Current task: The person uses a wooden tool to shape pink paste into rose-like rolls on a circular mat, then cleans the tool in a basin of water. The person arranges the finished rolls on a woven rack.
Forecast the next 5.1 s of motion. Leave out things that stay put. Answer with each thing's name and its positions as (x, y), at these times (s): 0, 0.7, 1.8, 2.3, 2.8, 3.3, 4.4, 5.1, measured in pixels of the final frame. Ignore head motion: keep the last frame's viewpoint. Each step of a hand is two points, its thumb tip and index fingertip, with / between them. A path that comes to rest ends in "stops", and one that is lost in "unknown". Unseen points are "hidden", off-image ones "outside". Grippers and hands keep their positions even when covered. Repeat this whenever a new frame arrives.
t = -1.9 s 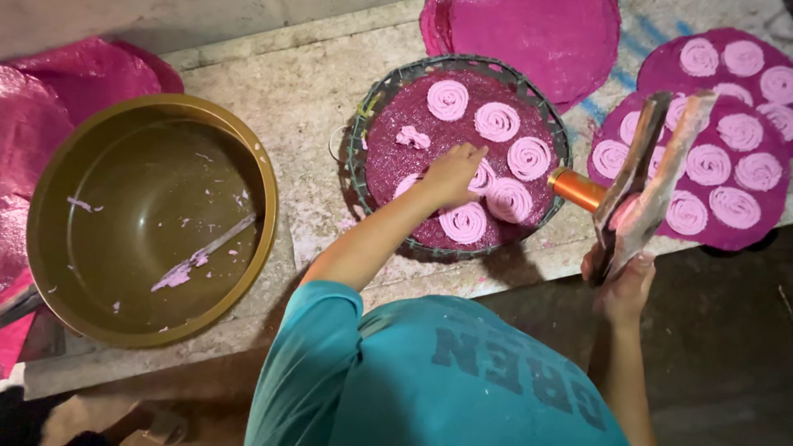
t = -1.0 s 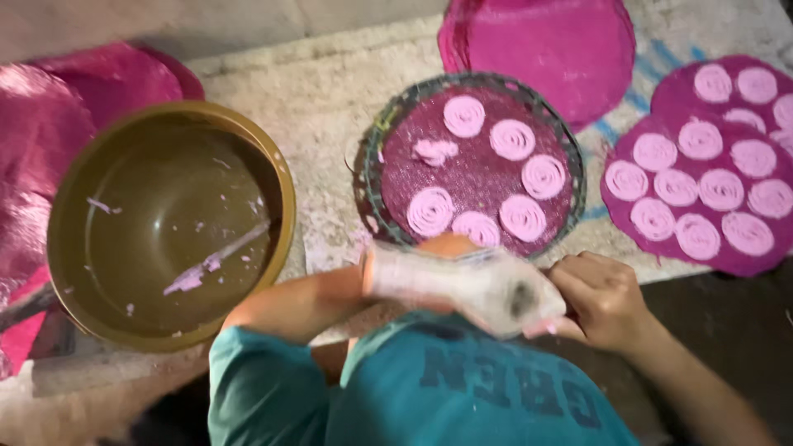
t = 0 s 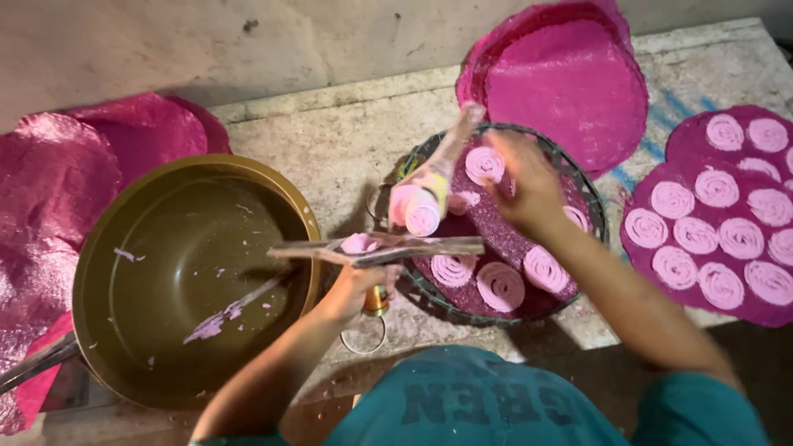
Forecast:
wooden dough press with orange nozzle: (390, 235) (324, 272) (75, 365) (93, 342) (119, 300) (191, 315) (159, 324) (119, 295)
paste-covered spatula: (233, 310) (233, 310) (233, 310) (221, 296) (188, 286) (145, 304) (195, 317) (194, 263)
lump of pink paste: (462, 202) (399, 243) (78, 382) (102, 355) (131, 298) (188, 320) (156, 333) (128, 301)
left hand: (387, 280)/(398, 265) (346, 292)/(330, 272) (108, 353)/(72, 355) (97, 333)/(76, 338) (144, 308)/(107, 296) (203, 324)/(169, 292) (164, 327)/(141, 301) (146, 306)/(103, 288)
right hand: (485, 178)/(490, 143) (414, 254)/(391, 233) (233, 301)/(218, 292) (267, 299)/(249, 289) (228, 307)/(218, 295) (167, 296)/(189, 286) (193, 341)/(186, 334) (215, 290)/(211, 278)

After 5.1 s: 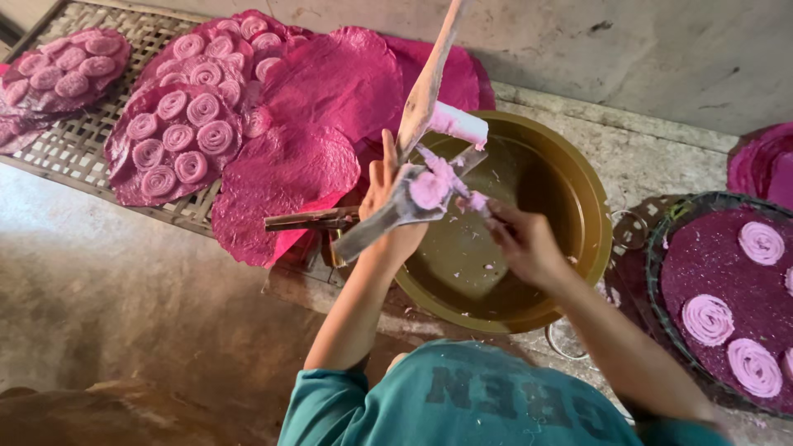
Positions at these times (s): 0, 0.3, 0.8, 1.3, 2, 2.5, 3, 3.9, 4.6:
wooden dough press with orange nozzle: (419, 180) (392, 147) (590, 265) (686, 351) outside outside outside outside outside
paste-covered spatula: (465, 192) (457, 220) (433, 216) stops
lump of pink paste: (429, 188) (393, 155) hidden hidden hidden hidden hidden hidden hidden
left hand: (429, 201)/(413, 166) (398, 170)/(382, 134) (535, 300)/(542, 297) (643, 353)/(661, 334) outside (723, 230)/(747, 242) (733, 217)/(760, 233) (756, 196)/(784, 207) outside
right hand: (490, 225)/(488, 213) (492, 254)/(485, 237) (708, 256)/(687, 182) (752, 384)/outside outside outside outside outside outside

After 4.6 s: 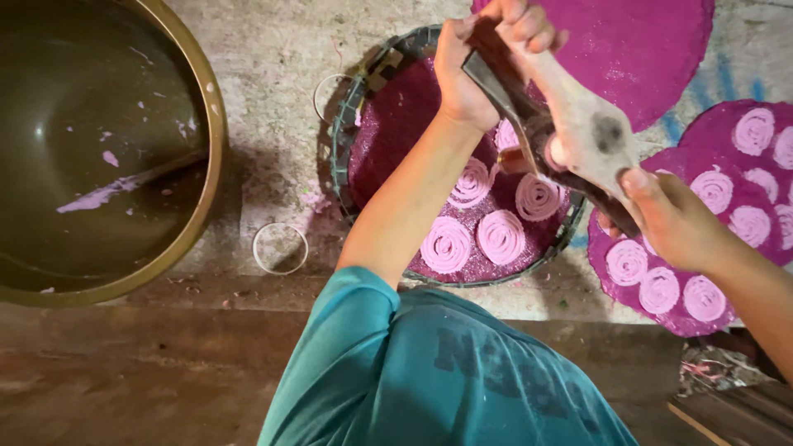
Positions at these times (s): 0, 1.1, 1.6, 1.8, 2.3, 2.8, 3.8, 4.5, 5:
wooden dough press with orange nozzle: (570, 136) (611, 131) (653, 190) (671, 204) (685, 223) (688, 227) (512, 174) (420, 155) (438, 146)
left hand: (470, 20)/(499, 36) (495, 144)/(501, 126) (471, 141)/(476, 127) (474, 137)/(482, 124) (435, 173)/(457, 155) (424, 174)/(437, 155) (348, 159)/(389, 107) (299, 91)/(324, 109) (301, 84)/(331, 100)
right hand: (632, 171)/(607, 215) (670, 169)/(608, 192) (710, 256)/(602, 221) (721, 279)/(606, 242) (712, 297)/(627, 247) (710, 301)/(612, 259) (569, 222)/(513, 241) (468, 171)/(477, 188) (495, 159)/(503, 180)

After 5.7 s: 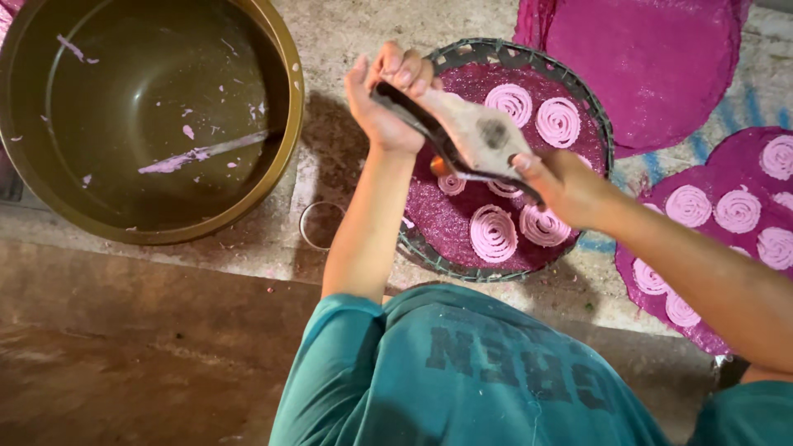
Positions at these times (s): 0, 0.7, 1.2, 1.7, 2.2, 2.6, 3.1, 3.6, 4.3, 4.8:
wooden dough press with orange nozzle: (473, 136) (466, 148) (506, 116) (503, 90) (446, 115) (448, 131) (548, 113) (622, 154) (648, 39) (610, 58)
left hand: (362, 59)/(388, 76) (361, 71)/(386, 87) (407, 33)/(432, 51) outside/(409, 15) (327, 24)/(360, 43) (409, 149)/(403, 116) (427, 195)/(429, 170) (449, 206)/(444, 182) (416, 217)/(418, 198) (399, 173)/(382, 156)
right hand: (522, 157)/(533, 193) (515, 168)/(531, 206) (557, 133)/(570, 173) (555, 110)/(549, 118) (499, 127)/(507, 155) (500, 145)/(495, 157) (594, 159)/(553, 175) (641, 218)/(577, 200) (613, 57)/(642, 40) (621, 132)/(620, 129)

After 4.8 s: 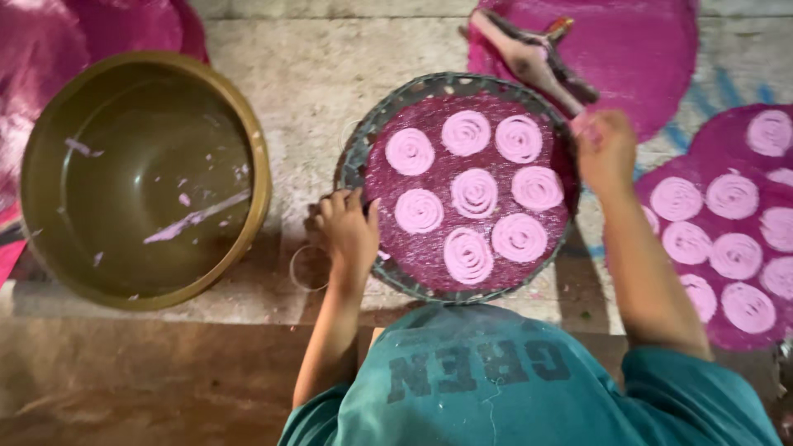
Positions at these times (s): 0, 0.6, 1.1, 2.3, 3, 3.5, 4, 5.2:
wooden dough press with orange nozzle: (533, 59) (533, 59) (533, 59) (533, 59) (533, 59) (533, 59) (556, 45) (419, 191)
round magenta mesh mat: (471, 192) (462, 199) (636, 190) (701, 180) stops
round magenta mesh mat: (607, 62) (607, 62) (607, 62) (643, 73) (547, 69) (464, 185) (467, 160) (467, 160)
white plastic ring: (311, 268) (311, 268) (311, 268) (311, 268) (276, 290) (307, 229) (425, 204) (321, 196)
left hand: (376, 201)/(358, 188) (364, 198)/(360, 194) (517, 150)/(516, 140) (336, 281)/(326, 267) (302, 297)/(297, 285) (326, 248)/(318, 240) (423, 234)/(428, 227) (339, 148)/(356, 162)
right hand: (581, 132)/(580, 129) (541, 150)/(546, 145) (768, 184)/(775, 183) (704, 41)/(704, 43) outside (546, 142)/(547, 133) (582, 88)/(602, 39) (473, 184)/(497, 206)

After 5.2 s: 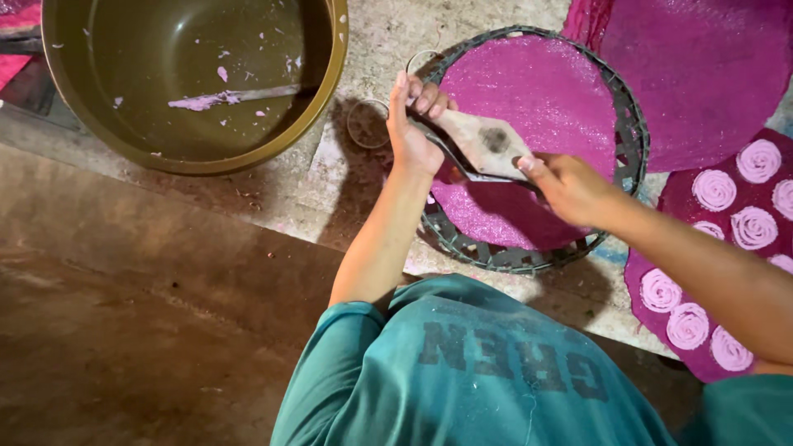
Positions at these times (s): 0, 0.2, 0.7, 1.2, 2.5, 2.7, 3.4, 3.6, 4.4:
wooden dough press with orange nozzle: (483, 146) (485, 146) (510, 146) (526, 145) (525, 161) (537, 125) (534, 173) (514, 201) (660, 150)
left hand: (399, 77)/(411, 98) (400, 82)/(413, 101) (418, 75)/(430, 99) (430, 68)/(442, 96) (445, 78)/(451, 107) (459, 35)/(464, 66) (464, 84)/(470, 108) (437, 138)/(452, 104) (458, 185)/(464, 147)
right hand: (523, 162)/(535, 193) (520, 158)/(529, 179) (559, 157)/(561, 171) (576, 157)/(579, 176) (576, 173)/(579, 205) (582, 137)/(591, 166) (585, 187)/(602, 235) (571, 222)/(579, 267) (650, 202)/(608, 209)

